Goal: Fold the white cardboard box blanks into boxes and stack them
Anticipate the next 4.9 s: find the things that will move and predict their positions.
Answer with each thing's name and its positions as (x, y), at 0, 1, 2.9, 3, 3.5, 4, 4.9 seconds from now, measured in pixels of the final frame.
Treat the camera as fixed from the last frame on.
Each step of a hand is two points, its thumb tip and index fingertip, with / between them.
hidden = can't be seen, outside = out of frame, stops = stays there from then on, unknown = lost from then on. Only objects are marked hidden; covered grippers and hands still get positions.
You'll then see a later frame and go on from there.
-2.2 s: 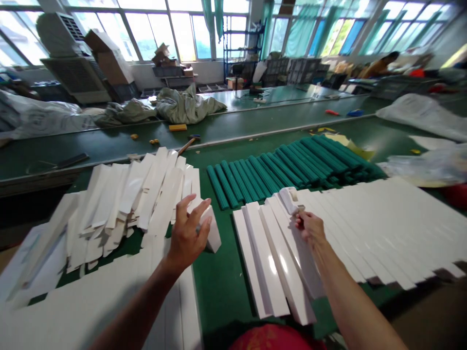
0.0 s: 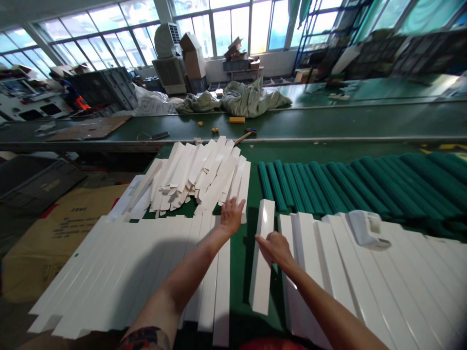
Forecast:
long white cardboard box: (262, 256) (242, 261) stops
long white cardboard box: (243, 187) (263, 184) (280, 190) (280, 189) (288, 196) (277, 188) (274, 199)
bundle of green rods: hidden hidden outside outside (307, 190) hidden hidden
left hand: (240, 209)/(245, 199) (260, 159)/(259, 174) (298, 197)/(274, 169) (297, 197)/(274, 169) (307, 207)/(282, 173) (290, 196)/(281, 173) (281, 186)/(283, 171)
right hand: (257, 233)/(265, 248) (254, 199)/(263, 186) unknown

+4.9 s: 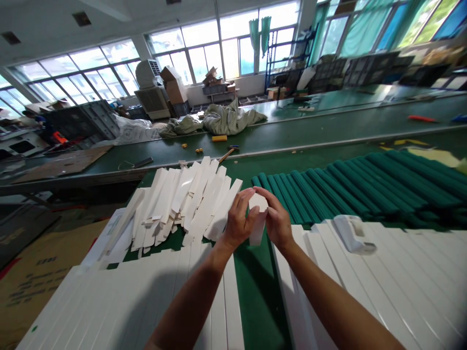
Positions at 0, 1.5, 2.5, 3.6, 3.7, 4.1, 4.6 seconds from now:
long white cardboard box: (257, 220) (257, 227) (270, 224) (263, 225) (260, 222) (258, 225) (251, 219)
left hand: (258, 208)/(258, 192) (260, 213)/(267, 200) (259, 214)/(274, 198) (257, 214)/(267, 199) (257, 213)/(265, 198) (260, 212)/(262, 193) (257, 212)/(257, 192)
right hand: (268, 206)/(257, 191) (247, 221)/(253, 190) (378, 235)/(371, 233) (359, 247)/(372, 257) (353, 248)/(368, 258) (279, 212)/(282, 221) (256, 207)/(265, 216)

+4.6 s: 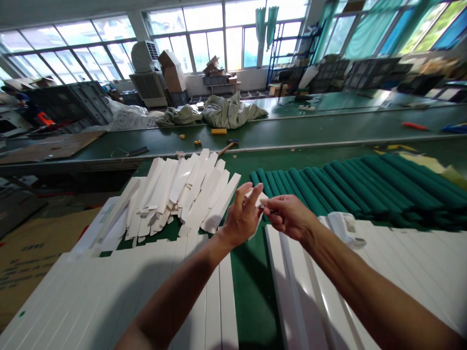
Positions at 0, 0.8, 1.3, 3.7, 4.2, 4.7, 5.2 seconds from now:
long white cardboard box: (255, 212) (252, 228) (237, 279) (242, 283) stops
long white cardboard box: (222, 202) (222, 202) (222, 202) (262, 197) (261, 195) (267, 200) (263, 198)
left hand: (259, 206)/(261, 186) (255, 200)/(248, 182) (210, 228)/(208, 217) (280, 203)/(248, 176) (278, 204)/(246, 179) (287, 209)/(259, 184) (278, 207)/(251, 183)
right hand: (259, 200)/(267, 210) (248, 230)/(256, 225) (233, 259)/(239, 270) unknown

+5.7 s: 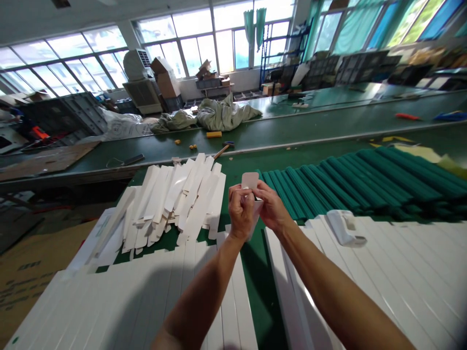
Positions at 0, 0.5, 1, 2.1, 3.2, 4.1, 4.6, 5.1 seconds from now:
long white cardboard box: (252, 206) (250, 210) (243, 216) (247, 228) (261, 231) (254, 224) (247, 223) (245, 224)
left hand: (250, 196)/(250, 194) (248, 204)/(248, 190) (245, 205)/(247, 193) (250, 211)/(255, 196) (252, 215)/(260, 200) (254, 216)/(259, 201) (250, 215)/(243, 191) (249, 218)/(254, 200)
right hand: (253, 192)/(249, 185) (260, 201)/(250, 186) (238, 215)/(240, 191) (237, 220)/(243, 193) (361, 224)/(359, 232) (304, 228)/(307, 229) (247, 209)/(258, 206) (249, 208)/(259, 212)

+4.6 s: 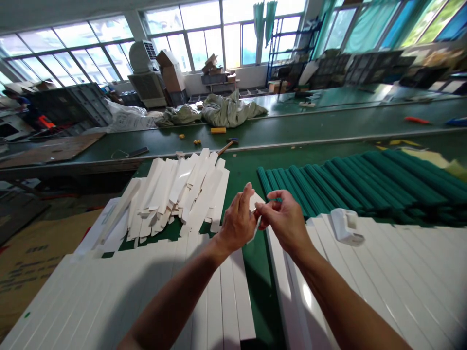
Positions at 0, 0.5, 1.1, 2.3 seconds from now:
long white cardboard box: (255, 215) (250, 217) (260, 255) (258, 280)
long white cardboard box: hidden hidden (219, 195) (251, 225)
left hand: (256, 209)/(251, 184) (255, 211)/(260, 194) (235, 203)/(228, 193) (242, 214)/(252, 230)
right hand: (254, 202)/(265, 200) (256, 201)/(264, 207) (251, 241)/(257, 241) (250, 233)/(249, 204)

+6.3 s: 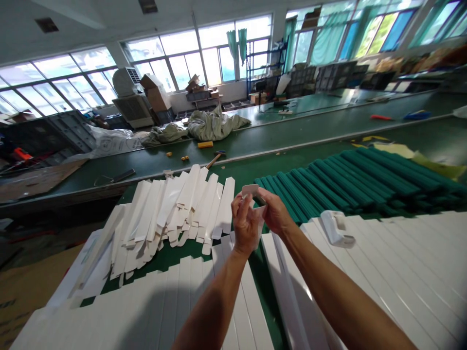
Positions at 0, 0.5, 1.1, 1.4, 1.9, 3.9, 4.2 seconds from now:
long white cardboard box: (254, 211) (247, 214) (248, 222) (247, 226) stops
left hand: (256, 210)/(250, 196) (241, 202)/(235, 183) (245, 207)/(240, 188) (243, 202)/(246, 189) (246, 205)/(249, 193) (249, 210)/(251, 195) (248, 208)/(254, 197)
right hand: (259, 191)/(249, 190) (245, 196)/(244, 188) (249, 208)/(243, 192) (238, 211)/(242, 194) (238, 214)/(239, 194) unknown

